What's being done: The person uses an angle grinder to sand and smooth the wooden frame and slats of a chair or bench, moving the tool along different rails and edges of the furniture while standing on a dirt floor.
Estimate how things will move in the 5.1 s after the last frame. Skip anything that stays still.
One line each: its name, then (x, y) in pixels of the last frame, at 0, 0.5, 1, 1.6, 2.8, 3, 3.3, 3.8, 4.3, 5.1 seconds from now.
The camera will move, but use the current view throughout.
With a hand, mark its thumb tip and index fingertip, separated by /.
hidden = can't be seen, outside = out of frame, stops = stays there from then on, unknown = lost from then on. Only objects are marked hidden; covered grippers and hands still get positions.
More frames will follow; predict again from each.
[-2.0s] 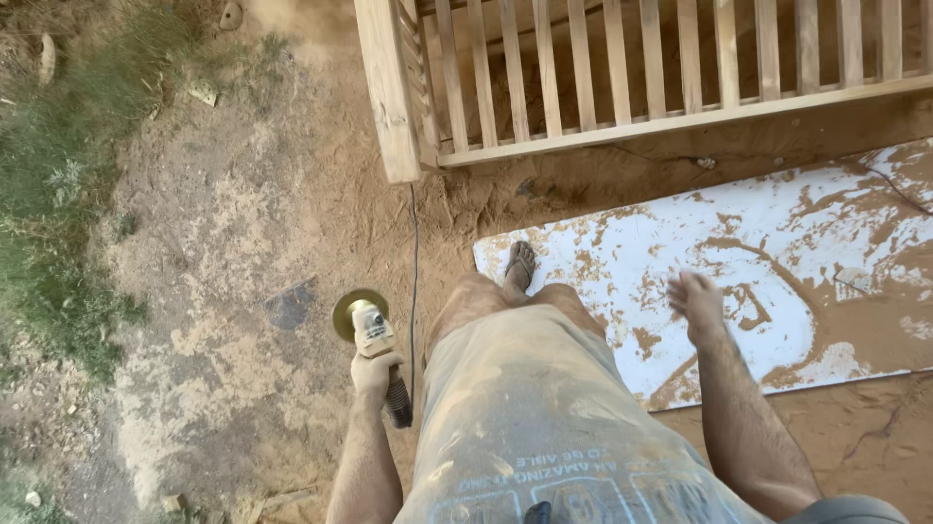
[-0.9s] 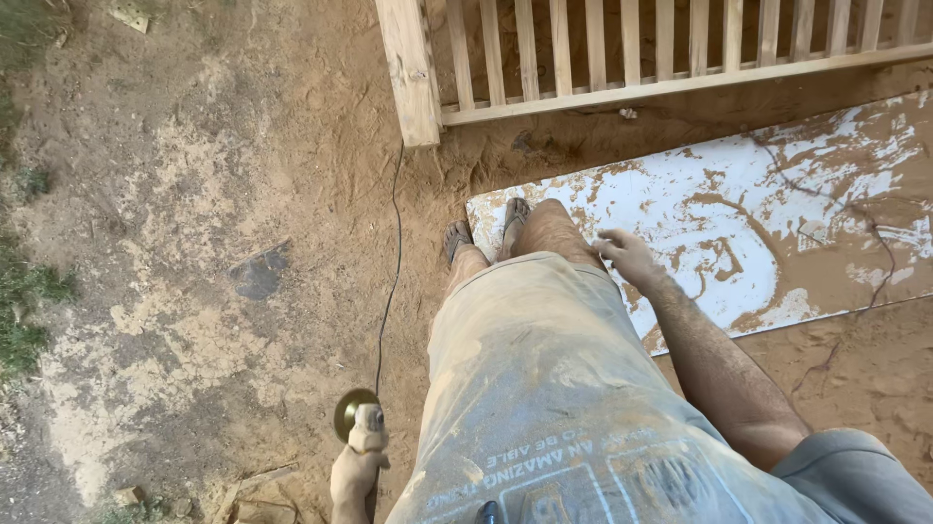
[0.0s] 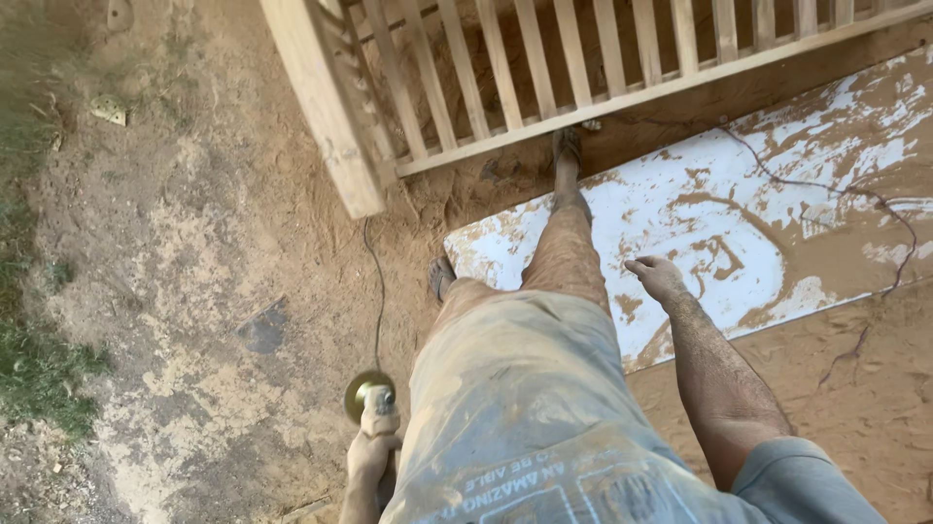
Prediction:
corded angle grinder with sanding disc: (378, 419) (440, 399) (521, 373) (566, 418) outside outside outside outside outside (36, 104)
slatted wooden bench: (598, 61) (594, 22) (591, 35) (596, 31) outside stops
right hand: (621, 257)/(629, 258) (597, 71)/(620, 53) (610, 79)/(626, 67) (620, 55)/(632, 56) (619, 214)/(611, 208) (689, 155)/(682, 155) (680, 166)/(686, 157) (554, 383)/(564, 371) (337, 349)/(348, 320) (104, 235)/(125, 222)

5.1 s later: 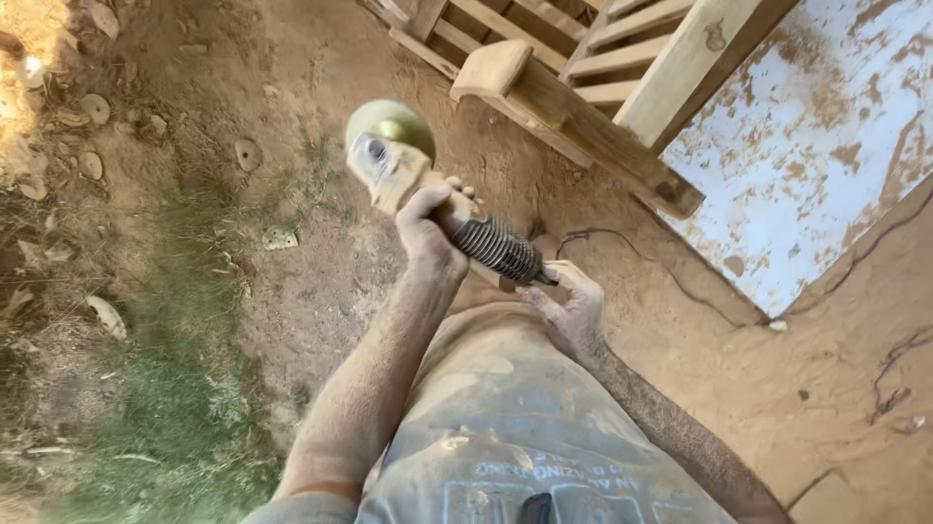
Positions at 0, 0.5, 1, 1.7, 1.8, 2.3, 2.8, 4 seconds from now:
corded angle grinder with sanding disc: (430, 201) (474, 174) (498, 135) (560, 102) (564, 121) (538, 166) (500, 136) (467, 132)
left hand: (443, 194)/(443, 180) (501, 179)/(498, 173) (531, 144)/(532, 119) (585, 112)/(596, 88) (581, 140)/(586, 124) (556, 206)/(517, 155) (511, 171)/(489, 133) (471, 174)/(470, 158)
right hand: (521, 294)/(528, 274) (525, 294)/(523, 280) (539, 232)/(524, 230) (560, 228)/(556, 207) (560, 245)/(573, 202) (511, 219)/(499, 194) (457, 183)/(468, 169) (419, 187)/(452, 184)

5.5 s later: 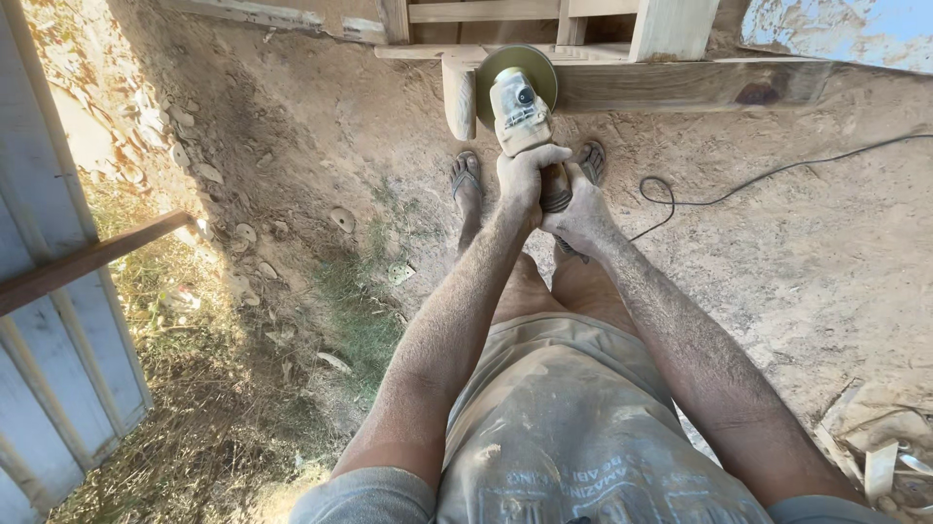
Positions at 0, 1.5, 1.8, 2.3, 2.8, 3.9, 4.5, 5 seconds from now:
corded angle grinder with sanding disc: (531, 143) (624, 176) (533, 150) (698, 155) (736, 141) (674, 140) (601, 146) (616, 142)
left hand: (562, 153)/(553, 144) (649, 204)/(639, 185) (567, 173)/(555, 161) (728, 182)/(713, 166) (760, 174)/(742, 160) (691, 173)/(681, 159) (622, 179)/(616, 166) (651, 170)/(633, 150)
right hand: (528, 216)/(554, 170) (591, 244)/(608, 211) (533, 227)/(550, 191) (638, 216)/(659, 191) (668, 194)/(688, 173) (609, 200)/(639, 168) (546, 211)/(572, 185) (603, 229)/(624, 190)

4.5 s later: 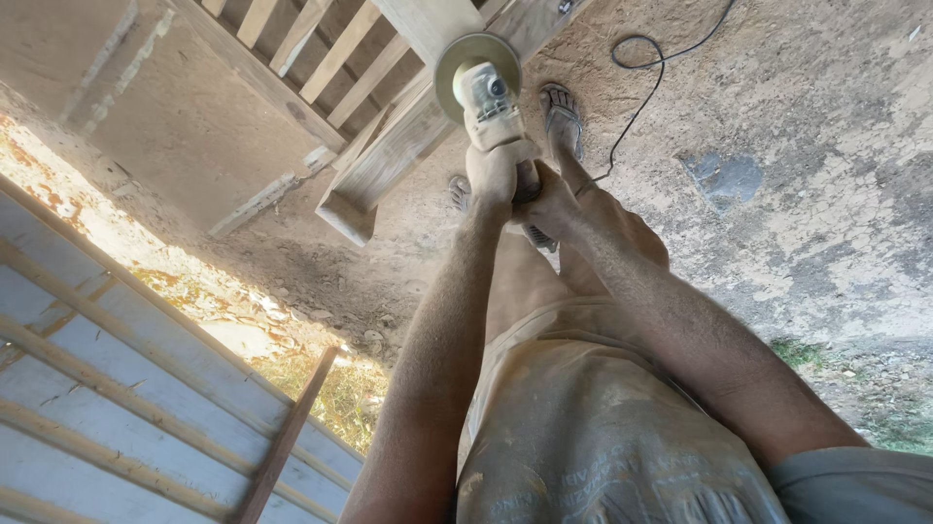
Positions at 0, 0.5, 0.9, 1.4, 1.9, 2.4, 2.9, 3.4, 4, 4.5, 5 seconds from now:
corded angle grinder with sanding disc: (500, 134) (501, 127) (689, 9) (652, 6) (596, 33) (494, 145) (599, 55) (540, 106) (442, 190) (604, 69) (449, 178)
left hand: (529, 154)/(520, 143) (545, 129)/(524, 119) (725, 16)/(695, 31) outside (638, 7)/(630, 29) (531, 147)/(504, 135) (632, 75)/(614, 66) (577, 128)/(557, 112) (477, 204)/(457, 181) (643, 81)/(626, 76) (483, 188)/(471, 174)
right hand: (502, 217)/(513, 173) (551, 203)/(551, 151) (664, 113)/(668, 80) (665, 80)/(661, 71) (631, 106)/(626, 99) (537, 222)/(528, 189) (600, 154)/(602, 124) (542, 196)/(545, 162) (481, 257)/(479, 209) (611, 162)/(616, 131) (483, 249)/(479, 199)

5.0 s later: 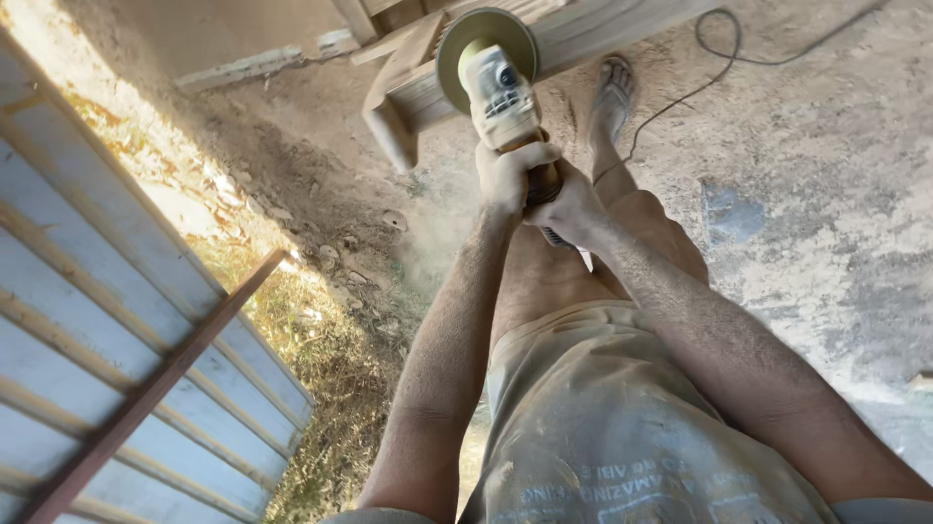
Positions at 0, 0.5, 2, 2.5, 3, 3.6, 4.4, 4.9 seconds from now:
corded angle grinder with sanding disc: (513, 124) (626, 116) (781, 68) (529, 136) (877, 39) (546, 60) (477, 59) (514, 42)
left hand: (550, 150)/(539, 128) (640, 154)/(623, 132) (809, 114)/(782, 63) (617, 144)/(604, 111) (861, 115)/(852, 34) (578, 139)/(554, 90) (523, 101)/(502, 64) (545, 92)/(524, 50)
right hand: (521, 214)/(532, 158) (586, 203)/(593, 172) (707, 152)/(728, 116) (563, 179)/(575, 134) (753, 131)/(783, 85) (547, 108)/(555, 67) (490, 98)/(504, 50) (492, 87)/(501, 51)

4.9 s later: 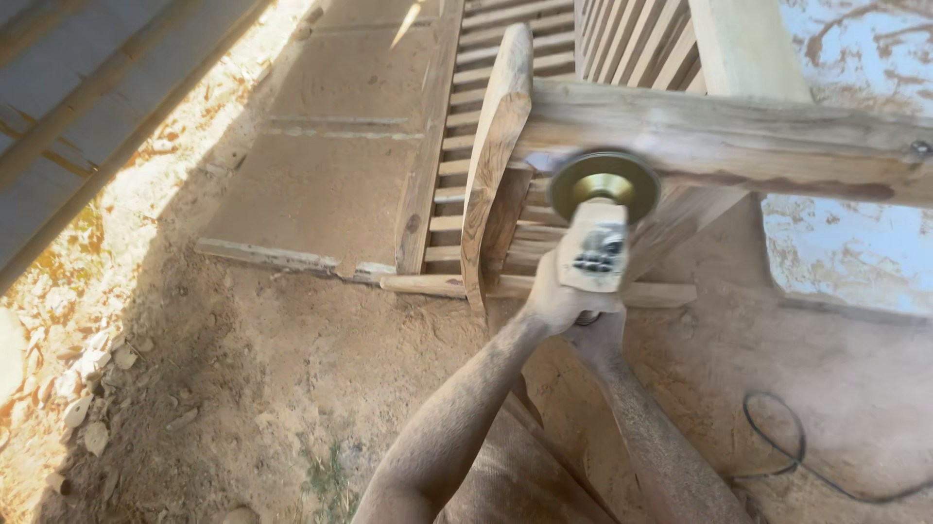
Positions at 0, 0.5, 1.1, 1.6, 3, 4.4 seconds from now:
corded angle grinder with sanding disc: (595, 250) (581, 237) (891, 265) (586, 237) (921, 267) (546, 240)
left hand: (617, 305)/(607, 254) (628, 288)/(615, 242) (903, 329)/(837, 259) (634, 293)/(614, 227) outside (613, 296)/(606, 241)
right hand: (545, 302)/(567, 274) (559, 298)/(590, 255) (777, 295)/(787, 266) (549, 304)/(578, 257) (847, 335)/(815, 309) (551, 314)/(574, 274)

